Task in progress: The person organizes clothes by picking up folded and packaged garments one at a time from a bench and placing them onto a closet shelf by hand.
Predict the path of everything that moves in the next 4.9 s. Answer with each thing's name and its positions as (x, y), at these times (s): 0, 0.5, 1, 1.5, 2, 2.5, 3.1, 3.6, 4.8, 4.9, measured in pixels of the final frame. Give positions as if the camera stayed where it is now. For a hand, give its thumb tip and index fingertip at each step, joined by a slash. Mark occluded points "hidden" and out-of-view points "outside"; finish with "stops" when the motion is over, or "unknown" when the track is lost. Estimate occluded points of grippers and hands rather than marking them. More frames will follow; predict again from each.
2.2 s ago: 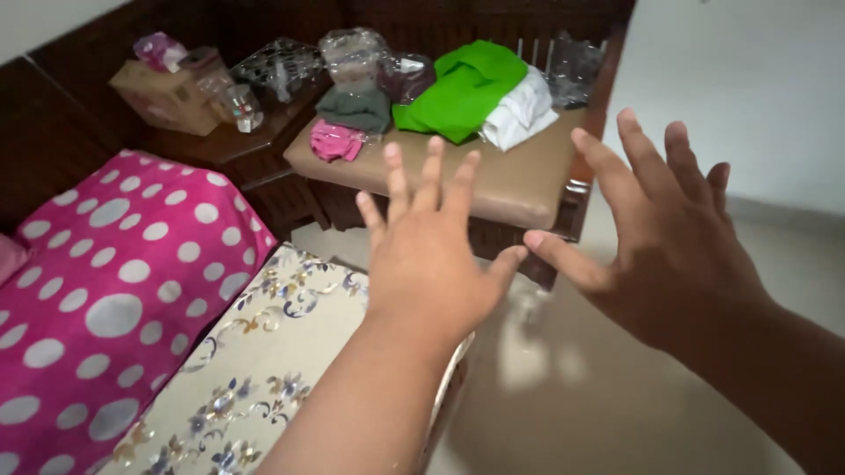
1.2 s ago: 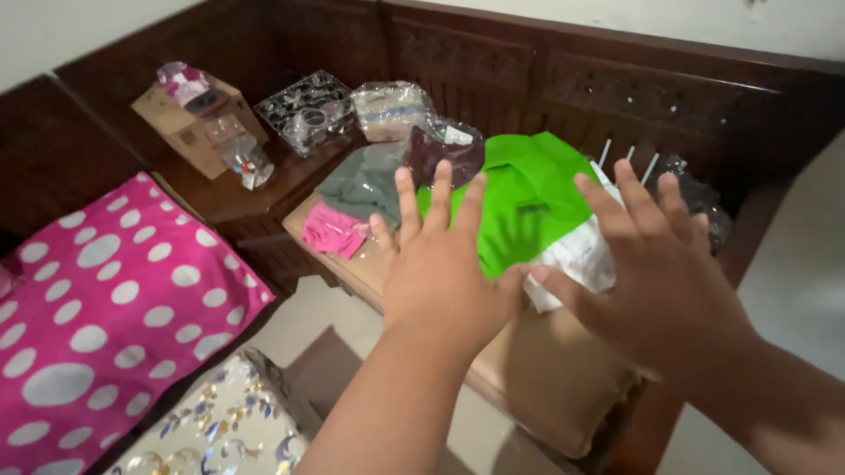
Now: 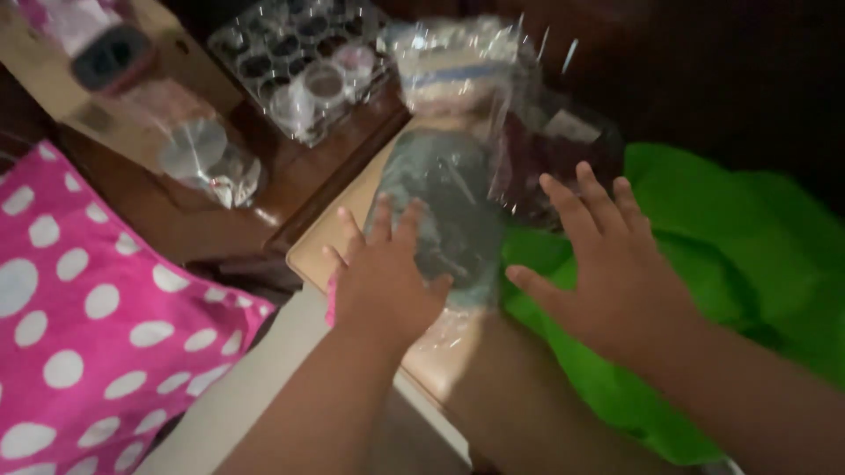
gray-green garment in clear plastic bag: (445, 211) (445, 211) (450, 224) (459, 225) (490, 263) (576, 257) (803, 224) (840, 205) (691, 298) (701, 298)
left hand: (447, 284)/(414, 197) (420, 295)/(389, 227) (397, 285)/(381, 233) (427, 242)/(420, 224) (421, 227)/(423, 214) (458, 209)/(454, 203) (605, 181)/(607, 137) (592, 120)/(613, 122) (588, 250)/(578, 250) (594, 237)/(587, 240)
right hand: (516, 278)/(549, 173) (490, 316)/(527, 236) (491, 292)/(531, 282) (515, 318)/(545, 297) (579, 300)/(577, 291) (710, 246)/(691, 252) outside outside (763, 379)/(819, 283) (755, 351)/(808, 259)

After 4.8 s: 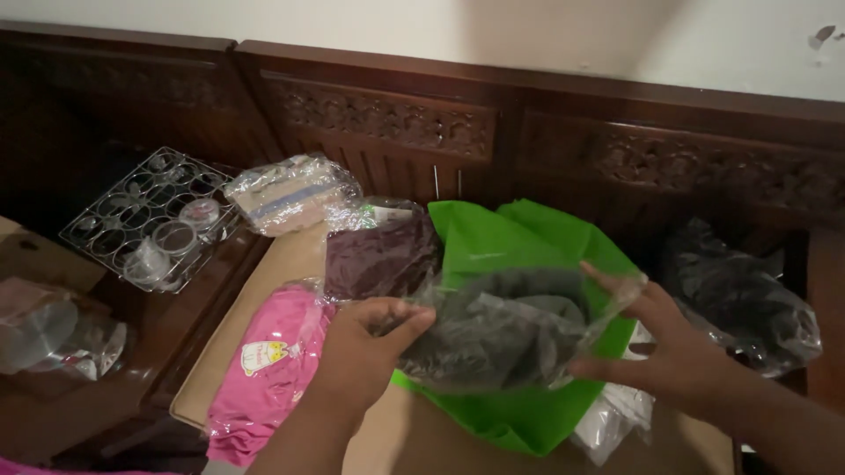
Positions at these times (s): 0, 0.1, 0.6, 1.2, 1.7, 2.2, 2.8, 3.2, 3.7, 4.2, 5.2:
gray-green garment in clear plastic bag: (502, 330) (499, 329) (510, 340) (513, 370) (529, 363) (514, 355) (513, 366) (519, 343) (574, 384) (564, 374) (622, 394)
left hand: (426, 319)/(424, 320) (421, 308)/(422, 311) (415, 295)/(425, 319) (435, 312)/(440, 327) (464, 430)/(466, 301) (444, 418)/(458, 341) (460, 417)/(438, 318) (478, 342)/(447, 308) (450, 271)/(446, 301) (435, 265)/(473, 277) (477, 298)/(461, 275)
right hand: (591, 369)/(600, 283) (568, 351)/(579, 270) (569, 297)/(560, 304) (576, 305)/(585, 339) (574, 298)/(584, 330) (556, 413)/(571, 268) (572, 394)/(571, 311) (583, 342)/(605, 293) (614, 267)/(597, 287) (623, 270)/(611, 315) (713, 256)/(686, 297)

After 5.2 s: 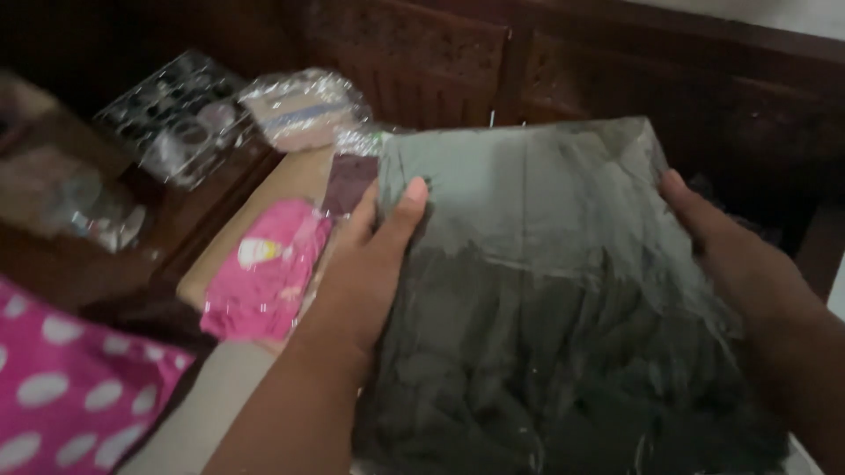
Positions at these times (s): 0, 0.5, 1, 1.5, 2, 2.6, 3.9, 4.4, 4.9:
gray-green garment in clear plastic bag: (548, 303) (504, 397) outside hidden hidden hidden hidden hidden hidden
left hand: (414, 189)/(418, 182) (289, 437)/(284, 358) unknown
right hand: (660, 183)/(639, 231) (533, 199)/(513, 201) outside unknown

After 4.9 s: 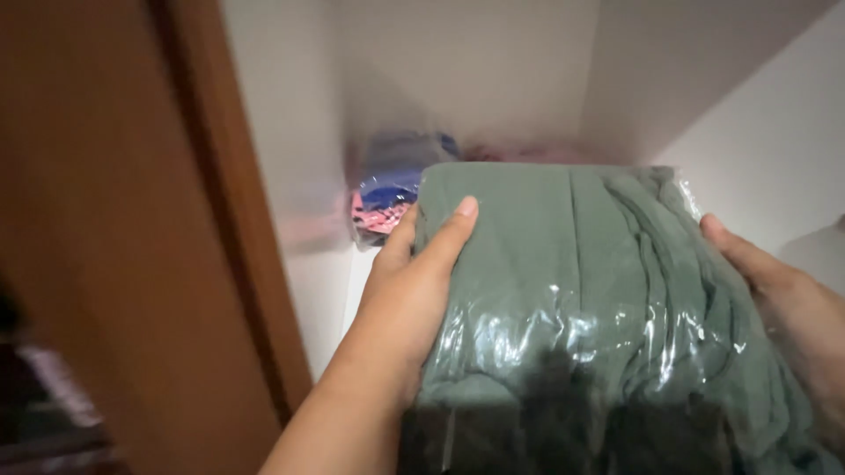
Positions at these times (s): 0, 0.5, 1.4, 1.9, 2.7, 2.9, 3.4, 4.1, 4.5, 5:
gray-green garment in clear plastic bag: (588, 321) (602, 258) (558, 139) (545, 131) (502, 92) (497, 101) (495, 103) (472, 63) stops
left hand: (463, 209)/(448, 206) (496, 178)/(461, 183) (478, 80)/(478, 107) (494, 104)/(476, 114) (510, 176)/(490, 108) (502, 192)/(492, 117) (485, 191)/(483, 117) (481, 181)/(475, 94) (472, 197)/(460, 108) (472, 210)/(451, 125)
right hand: (706, 237)/(647, 281) (683, 196)/(652, 224) (619, 85)/(597, 111) (550, 70)/(555, 90) (506, 131)/(537, 84) (507, 132)/(521, 131) (501, 176)/(515, 131) (503, 160)/(531, 108) (494, 169)/(527, 113) (485, 187)/(516, 136)

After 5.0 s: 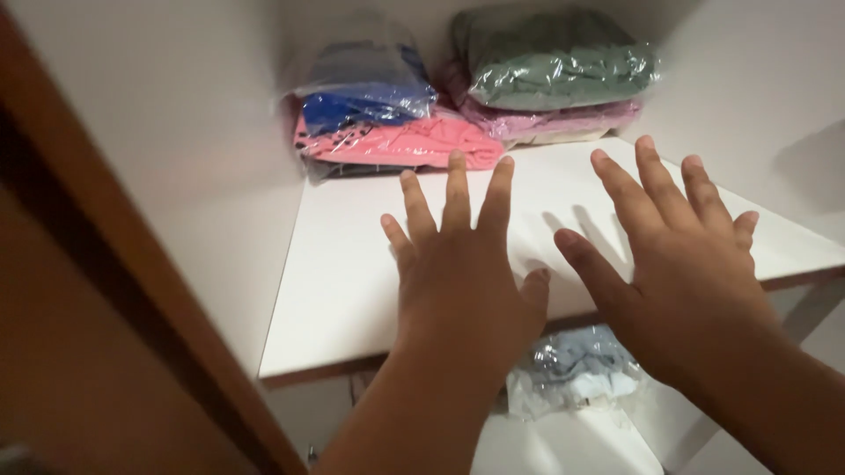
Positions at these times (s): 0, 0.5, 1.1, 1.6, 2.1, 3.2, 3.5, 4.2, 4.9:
left hand: (538, 275)/(503, 146) (494, 327)/(444, 206) outside unknown
right hand: (561, 245)/(606, 155) (526, 293)/(560, 196) outside unknown

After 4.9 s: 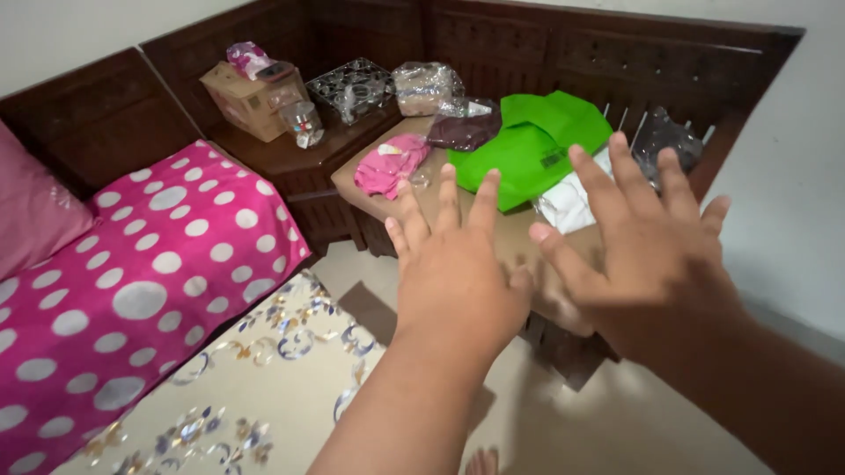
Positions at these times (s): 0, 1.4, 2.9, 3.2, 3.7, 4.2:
pink cartoon-print garment in clear plastic bag: (392, 164) (392, 164) (428, 159) (413, 158) (427, 105) (432, 58)
left hand: (520, 276)/(488, 166) (410, 117)/(374, 81) (396, 184)/(390, 187) (391, 139)/(389, 148) (399, 67)/(399, 83) (428, 19)/(417, 31)
right hand: (542, 250)/(582, 150) (431, 118)/(431, 82) (448, 198)/(457, 194) (445, 166)/(463, 159) (482, 81)/(490, 87) (481, 42)/(487, 28)

